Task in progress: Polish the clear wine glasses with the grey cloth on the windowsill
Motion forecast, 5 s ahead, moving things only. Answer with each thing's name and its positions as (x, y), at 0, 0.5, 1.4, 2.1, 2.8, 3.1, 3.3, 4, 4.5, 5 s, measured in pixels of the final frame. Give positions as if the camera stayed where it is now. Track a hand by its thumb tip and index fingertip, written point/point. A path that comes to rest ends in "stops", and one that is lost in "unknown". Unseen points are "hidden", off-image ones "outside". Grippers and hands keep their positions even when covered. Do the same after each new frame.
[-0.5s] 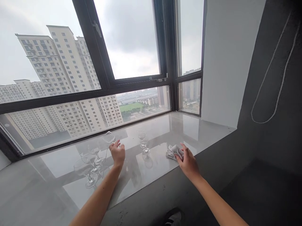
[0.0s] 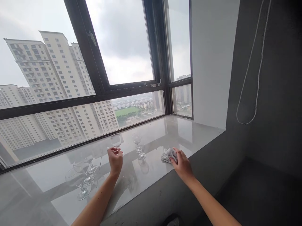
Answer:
clear wine glass: (116, 144) (116, 148) (129, 151) (133, 154) (138, 158) (140, 159) stops
left hand: (121, 152)/(116, 149) (122, 151)/(121, 148) (127, 157)/(129, 155) (130, 158)/(132, 157) (134, 162)/(135, 163) (137, 160)/(135, 163) (137, 160)/(135, 163) (137, 160)/(134, 164) (135, 162)/(135, 164) (135, 163)/(135, 164)

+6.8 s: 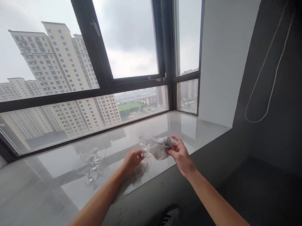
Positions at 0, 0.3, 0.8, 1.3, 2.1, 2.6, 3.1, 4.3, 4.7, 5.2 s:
grey cloth: (162, 148) (159, 154) (159, 155) (155, 158) (166, 154) (170, 154) stops
clear wine glass: (149, 151) (149, 151) (152, 156) (149, 158) (146, 156) (143, 148) (143, 148) (145, 147) (145, 147) (148, 147)
left hand: (144, 156)/(144, 157) (143, 155)/(144, 157) (145, 159)/(148, 159) (145, 159)/(146, 161) (144, 156)/(146, 157) (145, 155)/(145, 155) (145, 154)/(146, 154) (144, 158)/(147, 151) (144, 159)/(147, 151) (146, 158)/(150, 157)
right hand: (167, 146)/(171, 136) (160, 158)/(160, 141) (163, 157)/(160, 142) (158, 167)/(154, 147) (167, 154)/(166, 142) (176, 155)/(172, 144) stops

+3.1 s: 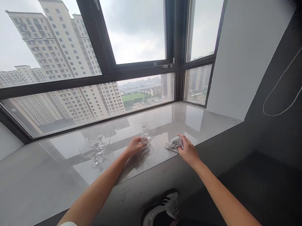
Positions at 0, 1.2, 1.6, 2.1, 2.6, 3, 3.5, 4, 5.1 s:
clear wine glass: (91, 155) (91, 155) (91, 155) (91, 155) (91, 155) (91, 155) (91, 155) (91, 155) (169, 181)
left hand: (148, 143)/(149, 143) (148, 146)/(151, 139) (147, 147)/(150, 139) (149, 146)/(153, 145) (151, 149)/(153, 146) (145, 143)/(147, 142) (119, 131)/(116, 127) (115, 144)/(114, 141) (161, 173)/(163, 171)

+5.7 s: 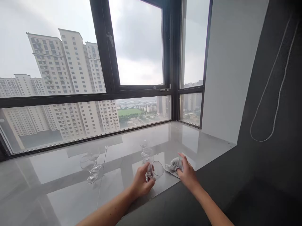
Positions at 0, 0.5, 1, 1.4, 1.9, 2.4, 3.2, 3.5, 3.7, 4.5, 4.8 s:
grey cloth: (174, 166) (177, 153) (177, 156) (175, 158) (160, 162) (158, 160) (164, 164) (162, 166) (161, 165) (162, 169) (163, 171)
clear wine glass: (155, 170) (157, 173) (159, 168) (157, 168) (153, 170) (151, 165) (154, 167) (154, 167) (154, 167) (155, 171) (155, 171)
left hand: (155, 178)/(153, 173) (155, 181)/(154, 176) (155, 180)/(156, 174) (154, 179)/(154, 174) (156, 177)/(156, 173) (154, 176)/(153, 166) (151, 176)/(153, 170) (151, 177)/(153, 170) (151, 177)/(152, 170) (152, 178)/(153, 172) (152, 179)/(153, 173)
right hand: (178, 166)/(178, 153) (179, 149)/(187, 138) (177, 155)/(183, 141) (174, 159)/(176, 143) (166, 166)/(164, 147) (164, 167)/(163, 149) (172, 167)/(164, 147) (171, 169)/(164, 148) (171, 169)/(163, 150) (171, 176)/(161, 158) (172, 179)/(161, 161)

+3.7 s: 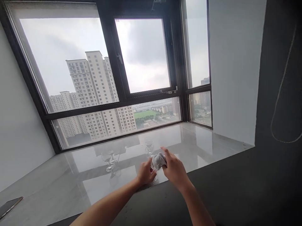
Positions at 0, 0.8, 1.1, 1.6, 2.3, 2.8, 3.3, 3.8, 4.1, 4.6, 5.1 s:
grey cloth: (159, 161) (159, 164) (159, 165) (178, 156) (178, 162) stops
clear wine glass: (156, 163) (156, 166) (156, 167) (158, 165) (134, 157) (137, 147) stops
left hand: (154, 172)/(155, 166) (154, 172)/(155, 168) (154, 173)/(156, 168) (155, 171)/(156, 166) (136, 163)/(135, 160) (141, 149)/(139, 149) (145, 153)/(141, 151) stops
right hand: (167, 165)/(161, 148) (167, 170)/(159, 155) (166, 172)/(158, 157) (180, 161)/(183, 152) (182, 166)/(183, 157) stops

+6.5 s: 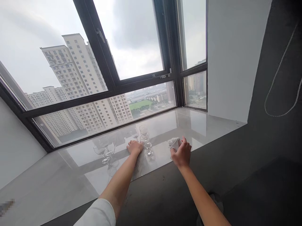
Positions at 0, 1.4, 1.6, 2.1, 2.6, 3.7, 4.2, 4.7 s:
grey cloth: (174, 144) (172, 146) (173, 145) (174, 146) (166, 142) (138, 164) (148, 154) (177, 144)
clear wine glass: (101, 153) (101, 153) (102, 152) (119, 154) (136, 164) (136, 166) (128, 156) (126, 151)
left hand: (141, 141)/(136, 143) (107, 153)/(98, 152) (107, 154)/(102, 153) (124, 159)/(123, 154) (132, 167)/(133, 161) (134, 174)/(136, 164) (130, 165)/(131, 158) (131, 158)/(130, 156)
right hand: (174, 148)/(183, 137) (176, 149)/(178, 140) (176, 149)/(178, 140) (177, 148)/(181, 139) (166, 143)/(173, 135) (143, 171)/(140, 150) (148, 156)/(151, 144) (176, 146)/(181, 138)

